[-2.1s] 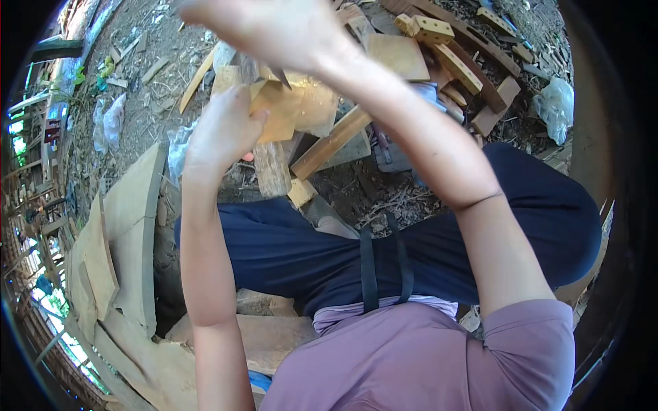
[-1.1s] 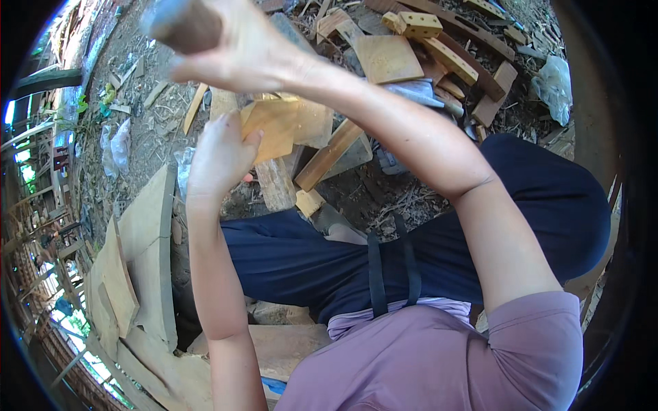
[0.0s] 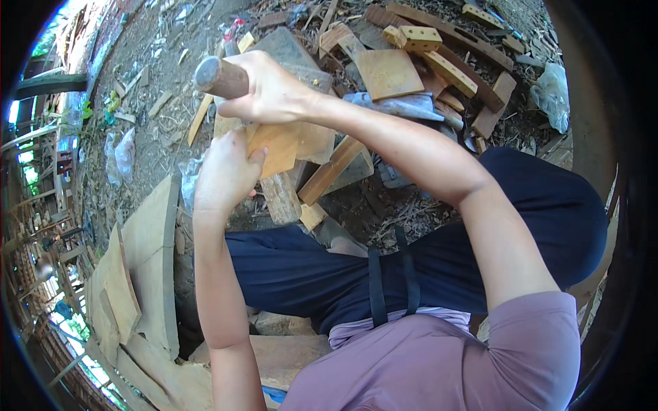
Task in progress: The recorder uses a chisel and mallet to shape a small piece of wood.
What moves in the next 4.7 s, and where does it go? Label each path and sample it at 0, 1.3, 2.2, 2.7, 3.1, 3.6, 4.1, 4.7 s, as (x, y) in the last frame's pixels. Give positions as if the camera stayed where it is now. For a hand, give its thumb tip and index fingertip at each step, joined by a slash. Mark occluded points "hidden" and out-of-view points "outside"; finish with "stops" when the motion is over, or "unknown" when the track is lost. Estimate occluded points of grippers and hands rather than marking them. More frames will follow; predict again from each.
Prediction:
wooden-handled chisel: (229, 80) (181, 31) (196, 35) (145, 53) (206, 77) (214, 50) (208, 52) (209, 59)
right hand: (219, 110)/(213, 93) (167, 91)/(185, 75) (180, 88)/(182, 72) (149, 109)/(164, 76) (197, 111)/(182, 83) (200, 92)/(205, 75) (178, 99)/(185, 75) (186, 101)/(182, 78)

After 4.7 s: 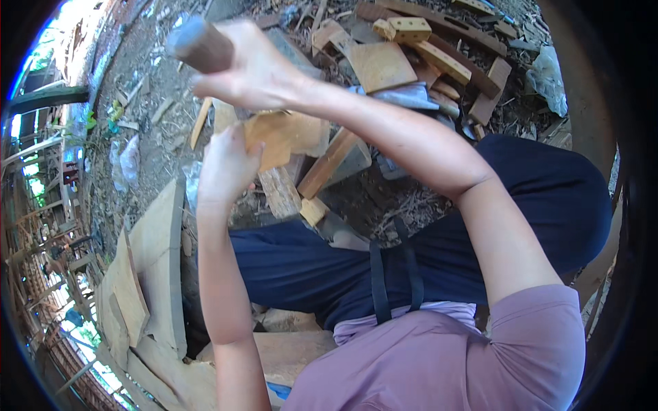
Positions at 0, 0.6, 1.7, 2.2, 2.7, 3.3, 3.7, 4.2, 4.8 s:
wooden-handled chisel: (209, 51) (221, 66) (197, 29) (186, 49) (228, 62) (226, 69) (197, 61) (175, 48) (197, 55)
right hand: (188, 91)/(184, 70) (203, 93)/(205, 78) (174, 70)/(171, 48) (177, 91)/(176, 74) (218, 90)/(216, 76) (205, 93)/(205, 75) (195, 102)/(203, 84) (165, 101)/(176, 83) (186, 91)/(185, 69)

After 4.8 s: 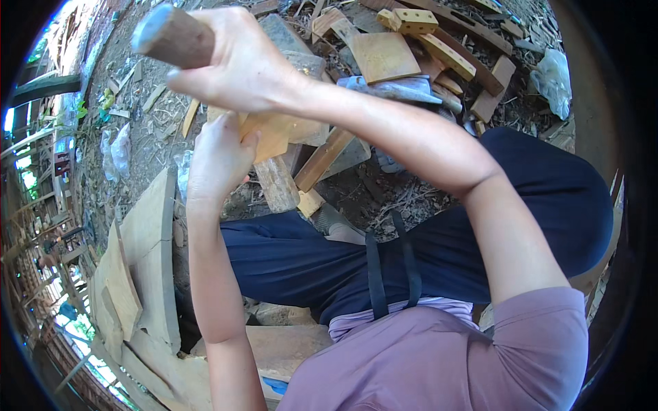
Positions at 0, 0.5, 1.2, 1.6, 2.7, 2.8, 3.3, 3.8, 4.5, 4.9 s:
wooden-handled chisel: (185, 42) (226, 34) (204, 29) (246, 23) (143, 60) (130, 57) (196, 46) (185, 56) (207, 51) (202, 39)
small flat yellowish wood piece: (265, 137) (267, 128) (263, 130) (264, 125) (269, 124) (271, 121) (265, 123) stops
left hand: (256, 131)/(245, 126) (253, 128)/(239, 124) (252, 131)/(240, 132) (253, 126)/(240, 128) (249, 122)/(248, 118) (253, 122)/(250, 121) (253, 131)/(239, 116) (252, 130)/(239, 115) (251, 130)/(240, 110) (258, 125)/(244, 124)
right hand: (172, 82)/(172, 58) (199, 65)/(203, 45) (179, 70)/(171, 38) (201, 33)/(211, 21) (131, 90)/(134, 62) (123, 96)/(130, 69) (189, 82)/(190, 64) (184, 95)/(184, 80) (202, 86)/(210, 74) (195, 73)/(192, 58)

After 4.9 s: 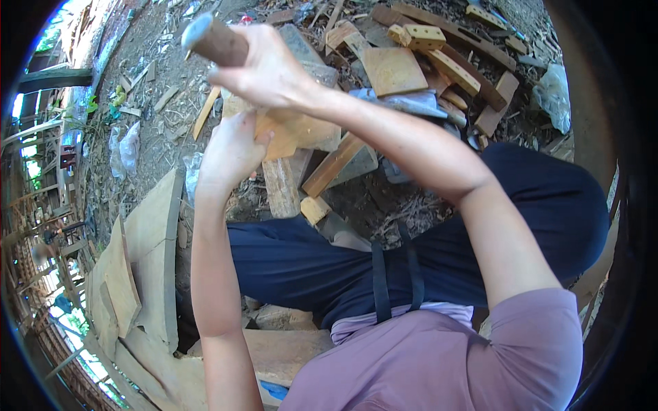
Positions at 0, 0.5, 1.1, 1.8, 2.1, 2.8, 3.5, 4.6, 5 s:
wooden-handled chisel: (223, 45) (168, 31) (231, 37) (233, 42) (225, 48) (219, 45) (257, 29) (232, 37) (201, 37)
left hand: (270, 132)/(256, 131) (267, 130)/(259, 117) (269, 131)/(256, 130) (263, 131)/(253, 127) (263, 130)/(262, 121) (258, 126)/(253, 123) (265, 130)/(252, 124) (267, 133)/(259, 123) (274, 127)/(267, 96)
right hand: (216, 77)/(212, 63) (174, 69)/(174, 45) (210, 69)/(210, 50) (207, 67)/(209, 45) (204, 76)/(204, 49) (209, 83)/(204, 58) (220, 41)/(237, 35) (201, 73)/(205, 38) (170, 83)/(174, 42)

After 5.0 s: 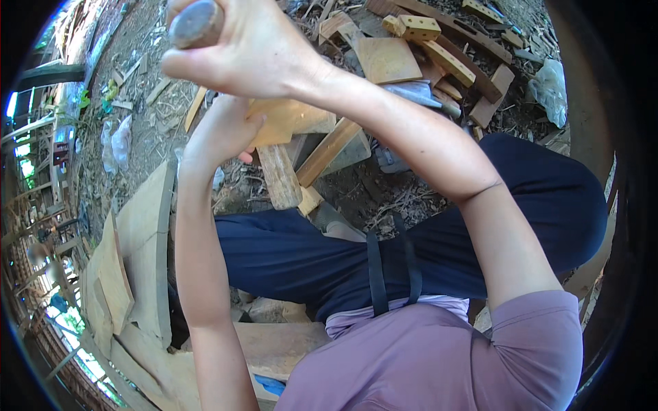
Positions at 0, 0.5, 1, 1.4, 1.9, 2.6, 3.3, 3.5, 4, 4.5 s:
wooden-handled chisel: (199, 27) (198, 25) (205, 34) (274, 91) (273, 89) (222, 52) (269, 82) (261, 59) (282, 81) (237, 28)
left hand: (268, 118)/(262, 89) (262, 120)/(252, 94) (262, 119)/(255, 98) (257, 118)/(251, 119) (259, 116)/(250, 121) (260, 119)/(258, 114) (259, 118)/(248, 111) (258, 118)/(247, 111) (259, 118)/(249, 111) (261, 121)/(251, 116)
right hand: (168, 69)/(173, 32) (170, 60)/(179, 44) (181, 67)/(183, 39) (188, 53)/(191, 23) (201, 37)/(228, 32) (203, 75)/(208, 65) (209, 31)/(229, 23) outside (211, 38)/(218, 30) (209, 43)/(224, 33)

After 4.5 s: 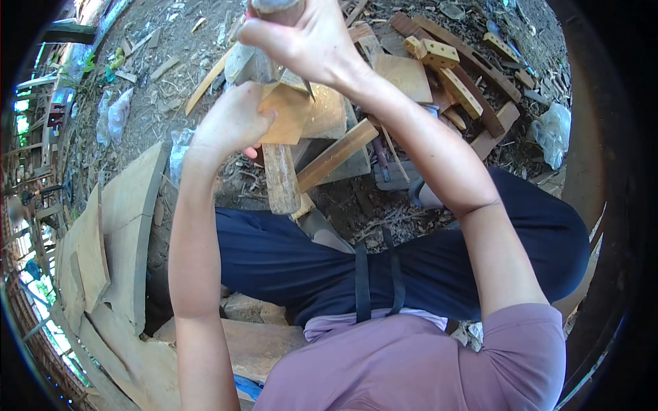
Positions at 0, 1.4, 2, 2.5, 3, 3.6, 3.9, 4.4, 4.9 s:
wooden-handled chisel: (281, 12) (286, 23) (295, 10) (302, 4) (307, 52) (291, 12) (300, 61) (294, 16) (299, 53)
right hand: (247, 20)/(265, 14) (253, 41)/(263, 33) (259, 24)/(271, 18) (265, 10)/(281, 5) outside (262, 13)/(272, 5) outside (259, 34)/(263, 23) outside

